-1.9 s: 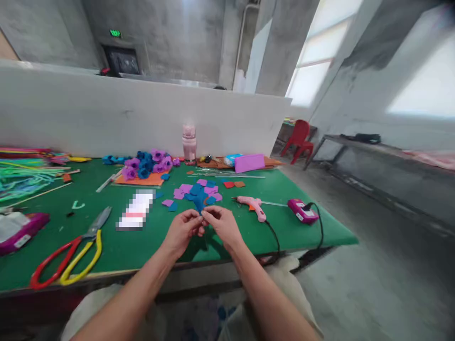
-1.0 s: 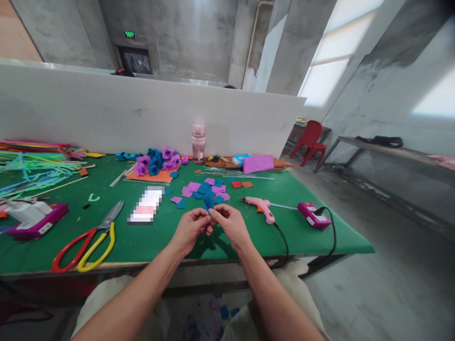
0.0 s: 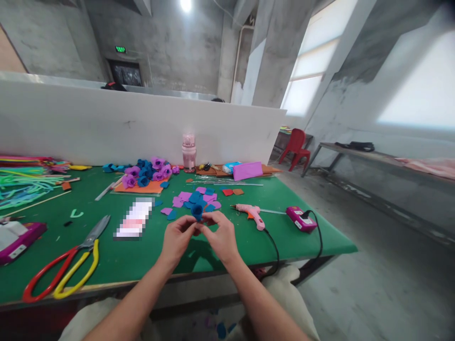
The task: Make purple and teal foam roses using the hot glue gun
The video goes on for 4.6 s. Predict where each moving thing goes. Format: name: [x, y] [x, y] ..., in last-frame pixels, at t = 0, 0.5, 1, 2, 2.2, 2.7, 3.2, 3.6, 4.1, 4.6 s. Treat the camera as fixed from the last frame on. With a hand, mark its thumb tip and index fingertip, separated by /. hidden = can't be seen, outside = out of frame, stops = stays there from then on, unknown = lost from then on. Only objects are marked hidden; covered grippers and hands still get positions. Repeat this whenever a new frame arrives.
teal foam rose: [198, 212] [203, 211] [196, 209] [172, 245] [187, 236] [190, 240] [188, 241] [186, 248] [194, 243] [204, 255]
left hand: [201, 223]/[199, 226] [204, 226]/[203, 229] [202, 224]/[200, 226] [181, 257]/[178, 257] [196, 254]/[192, 253] [199, 259]/[196, 259] [199, 259]/[195, 258] [198, 260]/[198, 255] [202, 263]/[204, 256] [196, 263]/[202, 260]
right hand: [197, 224]/[198, 219] [200, 223]/[202, 221] [206, 218]/[204, 220] [200, 247]/[195, 248] [206, 248]/[201, 248] [194, 266]/[193, 265] [195, 261]/[193, 263] [224, 242]/[219, 235] [216, 256]/[207, 254] [226, 253]/[215, 249]

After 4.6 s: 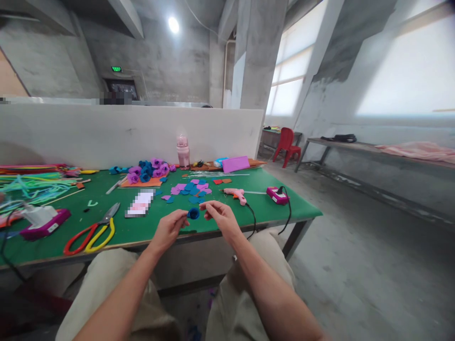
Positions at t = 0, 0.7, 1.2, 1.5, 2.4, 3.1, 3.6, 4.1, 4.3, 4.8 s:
right hand: [206, 205]/[200, 207] [199, 213]/[196, 213] [201, 212]/[199, 217] [200, 214]/[196, 217] [204, 211]/[202, 215] [202, 209]/[201, 216] [204, 210]/[201, 215] [203, 212]/[200, 215] [202, 212]/[200, 215] [200, 215]/[199, 218]

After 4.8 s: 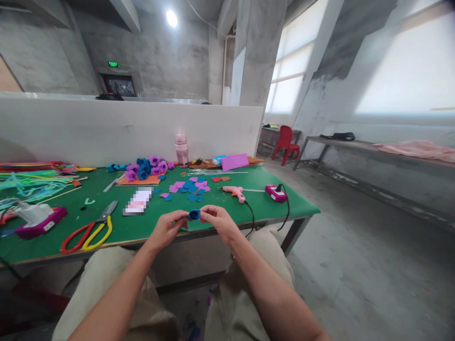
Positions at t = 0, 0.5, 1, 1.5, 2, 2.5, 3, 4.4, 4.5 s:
teal foam rose: [194, 215] [197, 219] [197, 220] [199, 222] [200, 226] [200, 227] [200, 225] [198, 221] [197, 220]
left hand: [188, 219]/[194, 219] [189, 222]/[195, 222] [190, 222]/[195, 223] [192, 224]/[197, 224] [191, 227]/[196, 228] [192, 227]/[198, 224] [191, 224]/[195, 224] [190, 220]/[193, 220] [189, 220]/[193, 220]

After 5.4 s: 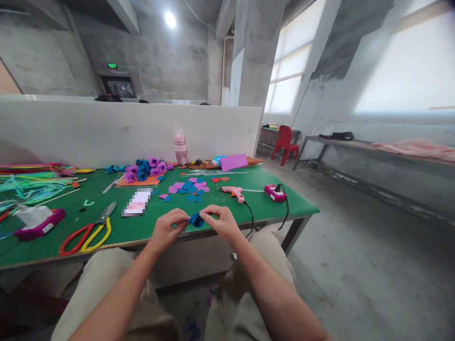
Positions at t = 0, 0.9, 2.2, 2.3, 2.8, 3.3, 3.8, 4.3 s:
teal foam rose: [196, 220] [194, 214] [185, 215] [186, 218] [191, 224] [193, 226] [184, 208] [188, 207]
left hand: [189, 222]/[192, 222] [189, 218]/[190, 219] [187, 219]/[186, 223] [185, 219]/[187, 220] [187, 222]/[192, 222] [189, 223]/[193, 224] [184, 215]/[183, 220] [192, 222]/[189, 221]
right hand: [201, 215]/[198, 219] [199, 213]/[198, 210] [194, 211]/[191, 215] [197, 208]/[191, 214] [193, 219]/[193, 219] [194, 218]/[196, 218] [199, 208]/[196, 208] [188, 217]/[189, 215]

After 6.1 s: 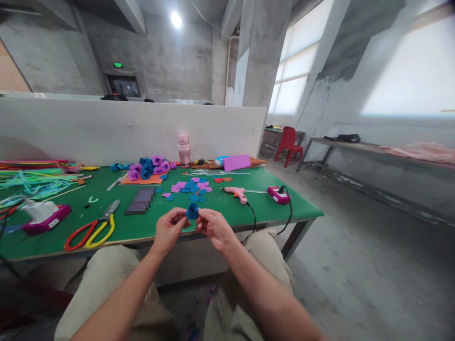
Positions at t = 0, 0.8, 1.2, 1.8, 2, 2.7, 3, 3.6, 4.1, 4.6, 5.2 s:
left hand: [190, 217]/[189, 215] [189, 217]/[188, 215] [188, 216]/[187, 215] [185, 215]/[185, 213] [184, 216]/[189, 214] [189, 222]/[189, 228] [190, 222]/[192, 223] stops
right hand: [199, 210]/[199, 217] [197, 215]/[189, 220] [190, 218]/[185, 220] [205, 206]/[205, 210] [203, 207]/[199, 208] [205, 208]/[198, 208] [204, 209]/[197, 211] [202, 208]/[198, 211] [202, 210]/[199, 213] stops

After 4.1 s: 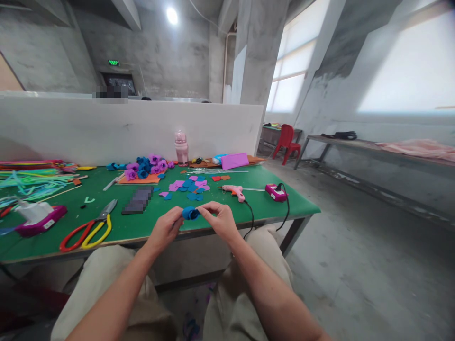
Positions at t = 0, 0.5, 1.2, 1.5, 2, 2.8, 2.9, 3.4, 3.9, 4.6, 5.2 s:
teal foam rose: [191, 213] [190, 215] [190, 215] [188, 213] [190, 217] [189, 214] [189, 214] [188, 213] [188, 215] [189, 220] [191, 224]

